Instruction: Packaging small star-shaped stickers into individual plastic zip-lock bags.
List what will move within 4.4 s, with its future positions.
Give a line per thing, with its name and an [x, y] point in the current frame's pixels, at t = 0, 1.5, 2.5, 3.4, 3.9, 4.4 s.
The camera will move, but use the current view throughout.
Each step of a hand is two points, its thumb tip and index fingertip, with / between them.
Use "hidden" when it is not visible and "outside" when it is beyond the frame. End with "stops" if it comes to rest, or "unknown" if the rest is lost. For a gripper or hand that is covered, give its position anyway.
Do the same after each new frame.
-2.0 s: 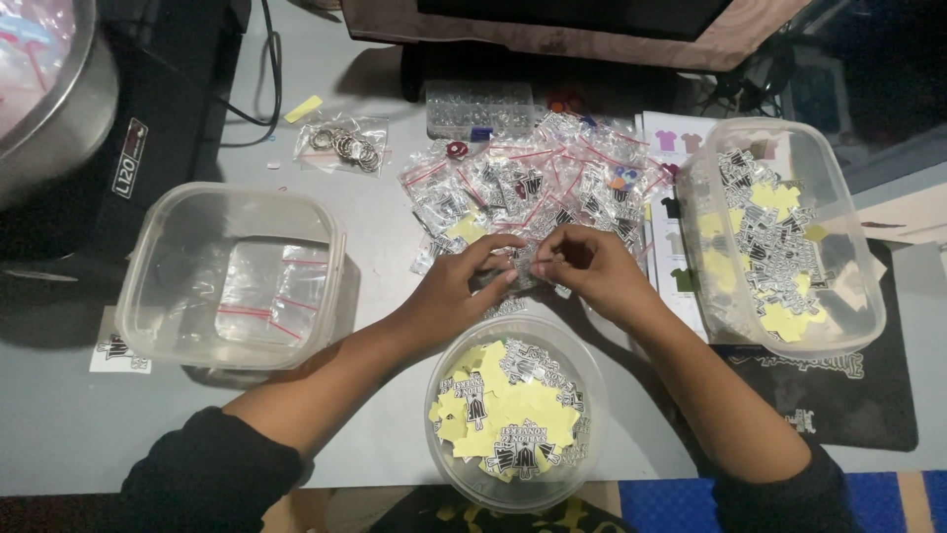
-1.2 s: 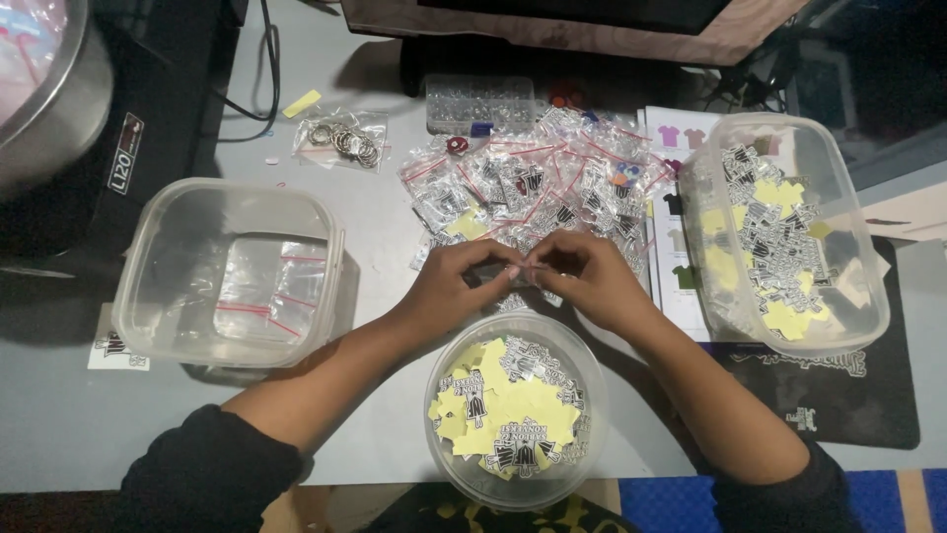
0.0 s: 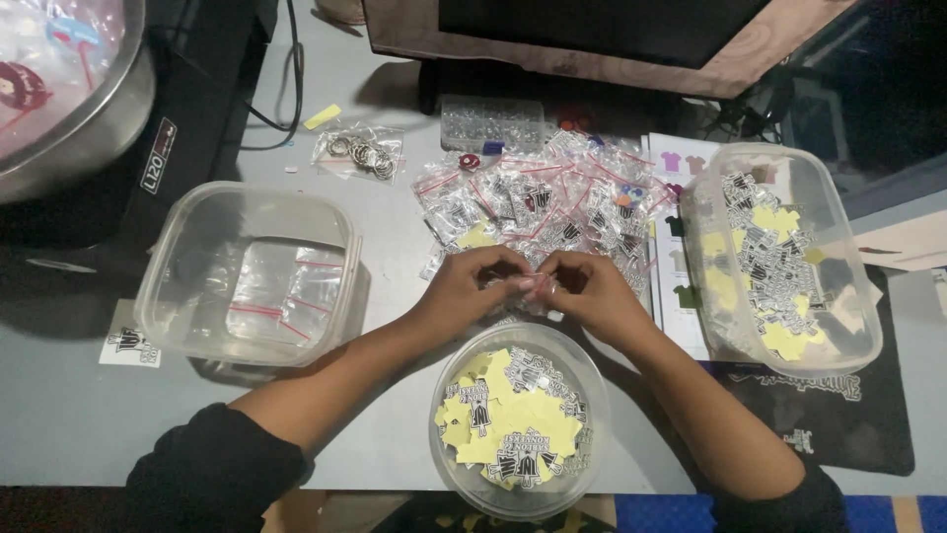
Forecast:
small clear zip-lock bag with a sticker inside: [519, 290] [500, 279] [511, 278] [513, 284] [518, 284] [513, 277]
black-and-white sticker with yellow backing: hidden [523, 367] [560, 291] [554, 280] stops
left hand: [529, 289]/[531, 273] [529, 303]/[524, 251] [527, 295]/[531, 246] [531, 304]/[536, 254] [534, 302]/[538, 257] [525, 282]/[526, 261]
right hand: [534, 299]/[530, 286] [530, 375]/[536, 368] [539, 279]/[544, 270] [528, 285]/[521, 269] [529, 285]/[533, 268] [531, 288]/[530, 270]

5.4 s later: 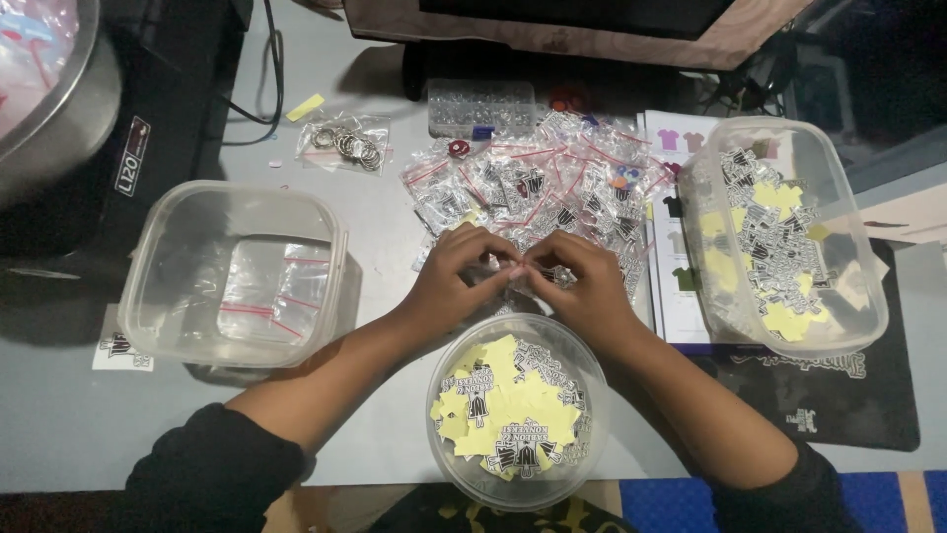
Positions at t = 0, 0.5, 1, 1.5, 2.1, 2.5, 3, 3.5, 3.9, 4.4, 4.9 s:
right hand: [516, 271]/[521, 266] [521, 283]/[522, 266] [525, 270]/[526, 258] [529, 274]/[535, 259] [527, 280]/[535, 266] [525, 280]/[534, 267] [537, 279]/[541, 268] [535, 283]/[536, 275] [538, 296]/[534, 274] [538, 281]/[536, 271] [536, 281]/[542, 274]

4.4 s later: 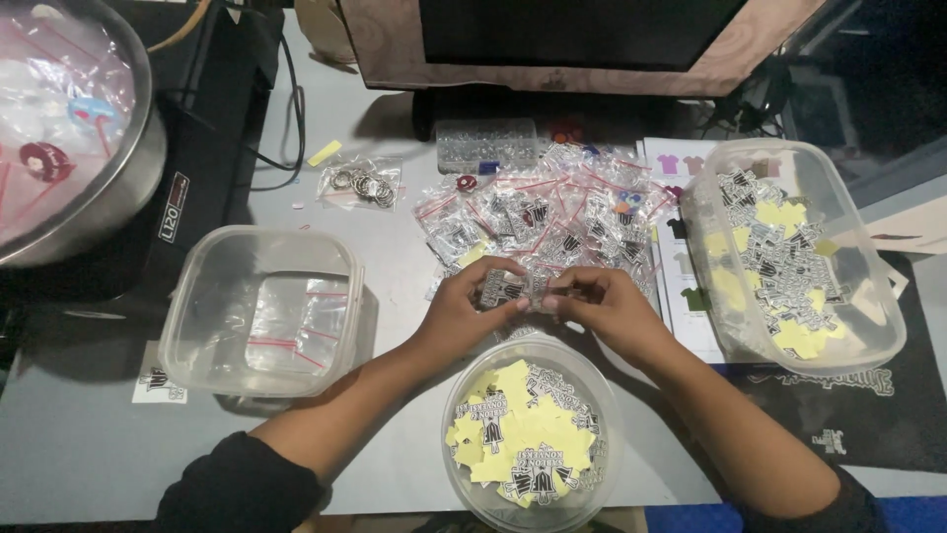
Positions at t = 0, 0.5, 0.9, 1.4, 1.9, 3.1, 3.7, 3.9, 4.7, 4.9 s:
black-and-white sticker with yellow backing: [556, 293] [553, 294] [553, 299] [558, 293] [551, 299] [530, 244] [551, 259] [550, 255] [518, 262] [513, 267]
left hand: [528, 310]/[521, 273] [524, 299]/[519, 288] [534, 312]/[523, 290] [543, 318]/[537, 286] [534, 318]/[525, 288] [533, 317]/[518, 277] [520, 297]/[517, 286] [515, 294]/[514, 282] [526, 309]/[511, 296] [523, 304]/[508, 295]
right hand: [545, 307]/[542, 297] [543, 307]/[548, 300] [535, 312]/[541, 297] [546, 307]/[546, 295] [529, 318]/[530, 306] [543, 305]/[544, 304] [531, 326]/[538, 315] [534, 310]/[544, 302] [523, 311]/[528, 305] [519, 311]/[524, 306]

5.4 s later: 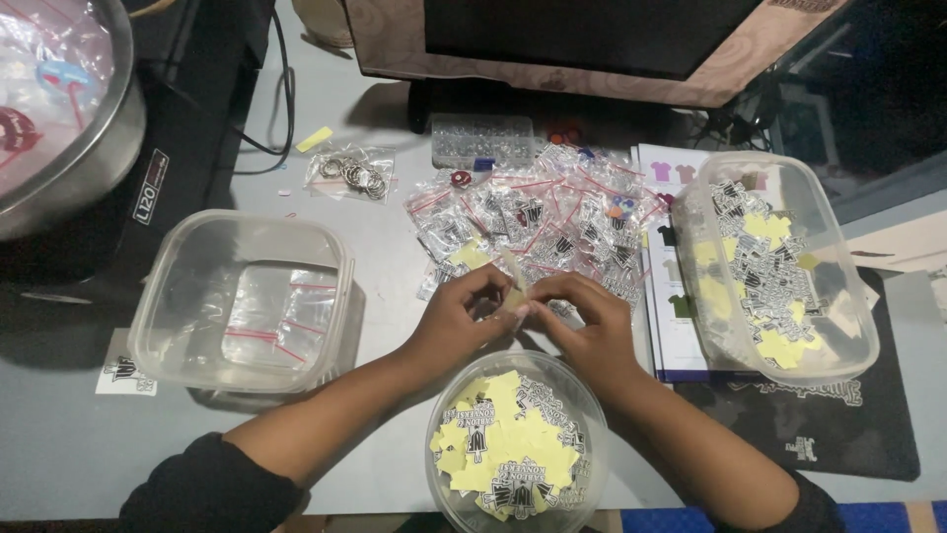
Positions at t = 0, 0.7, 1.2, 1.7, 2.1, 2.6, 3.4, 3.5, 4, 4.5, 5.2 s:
small clear zip-lock bag with a sticker inside: [506, 299] [508, 301] [508, 296] [516, 289] [532, 300] [533, 295] [519, 307] [518, 307] [516, 295] [512, 303] [517, 305]
black-and-white sticker with yellow backing: [515, 271] [531, 266] [541, 263] [536, 255] [569, 275] [582, 278] [565, 306] [564, 306] [574, 296] [569, 306] [567, 310]
left hand: [524, 327]/[514, 308] [521, 319]/[518, 291] [522, 311]/[520, 283] [526, 305]/[516, 279] [527, 304]/[525, 290] [519, 302]/[512, 293] [517, 306]/[513, 296] [514, 306]/[511, 297] [511, 291]/[502, 286] [521, 306]/[508, 292] [513, 301]/[503, 293]
right hand: [525, 305]/[530, 299] [528, 306]/[527, 308] [533, 307]/[542, 301] [543, 286]/[541, 284] [558, 273]/[533, 265] [570, 265]/[562, 268] [536, 288]/[550, 288] [543, 284]/[557, 285] [557, 270]/[565, 272] [542, 286]/[552, 283] [540, 294]/[550, 290]

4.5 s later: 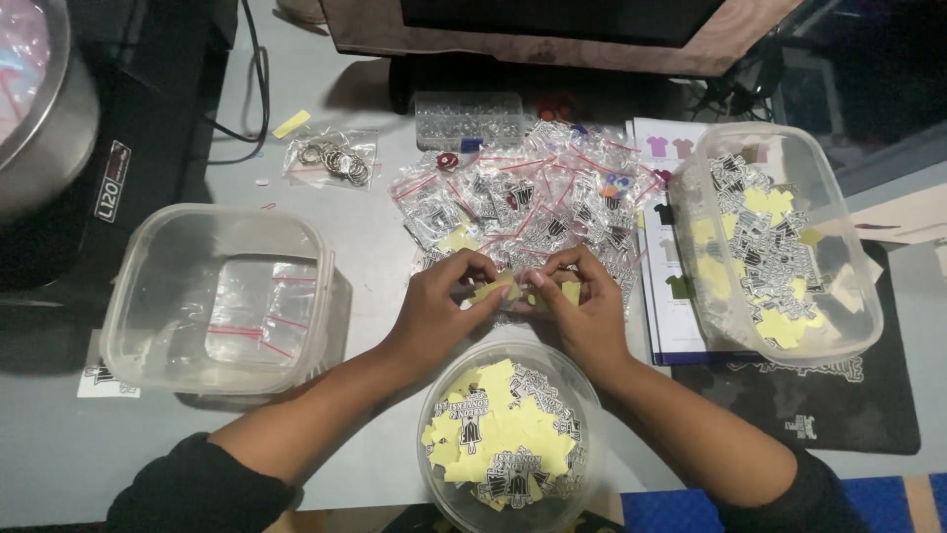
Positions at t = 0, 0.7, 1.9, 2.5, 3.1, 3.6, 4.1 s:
black-and-white sticker with yellow backing: [559, 293] [558, 297] [548, 280] [554, 276] [561, 272] [572, 257] [567, 269]
left hand: [510, 294]/[496, 280] [501, 289]/[491, 281] [516, 288]/[505, 265] [513, 296]/[511, 245] [520, 297]/[518, 281] [505, 290]/[505, 283] [504, 287]/[507, 277]
right hand: [531, 273]/[542, 269] [530, 281]/[540, 276] [534, 275]/[530, 268] [517, 305]/[510, 289] [545, 265]/[537, 272] [555, 257]/[555, 245] [538, 273]/[541, 262]

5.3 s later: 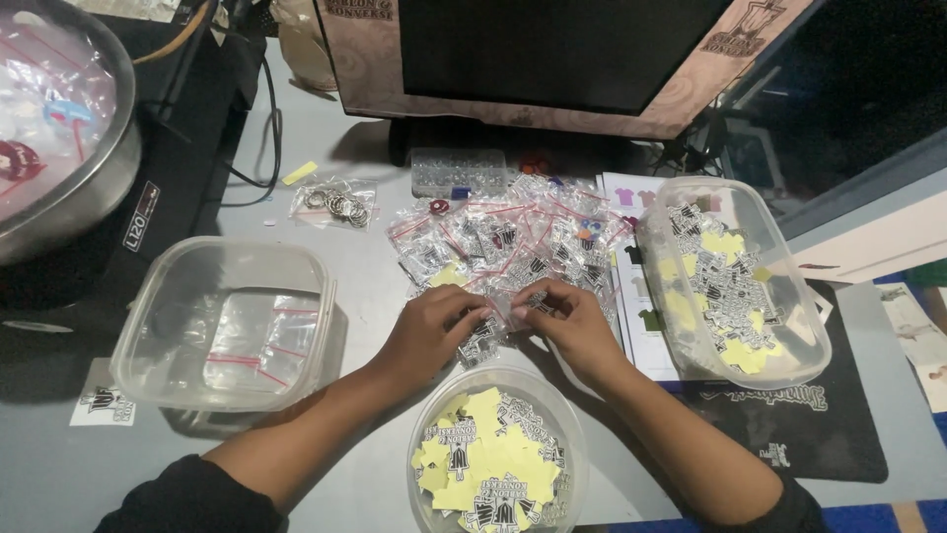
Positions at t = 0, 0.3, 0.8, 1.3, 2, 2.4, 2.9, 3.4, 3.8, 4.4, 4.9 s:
small clear zip-lock bag with a sticker inside: [485, 333] [487, 332] [486, 335] [486, 319] [486, 315] [492, 313] [498, 321] stops
left hand: [488, 314]/[489, 305] [487, 315]/[490, 307] [490, 317]/[490, 311] [503, 341]/[488, 283] [497, 338]/[497, 285] [495, 337]/[501, 286] [501, 344]/[508, 297] [507, 345]/[508, 305] [504, 344]/[512, 296] [502, 339]/[504, 288] [505, 348]/[511, 294]
right hand: [511, 311]/[509, 298] [516, 320]/[517, 292] [514, 323]/[515, 312] [509, 316]/[512, 309] [516, 312]/[521, 288] [519, 307]/[522, 292] [511, 328]/[514, 319] [518, 327]/[511, 302] [503, 320]/[501, 311] [513, 311]/[514, 304] [513, 330]/[515, 314]

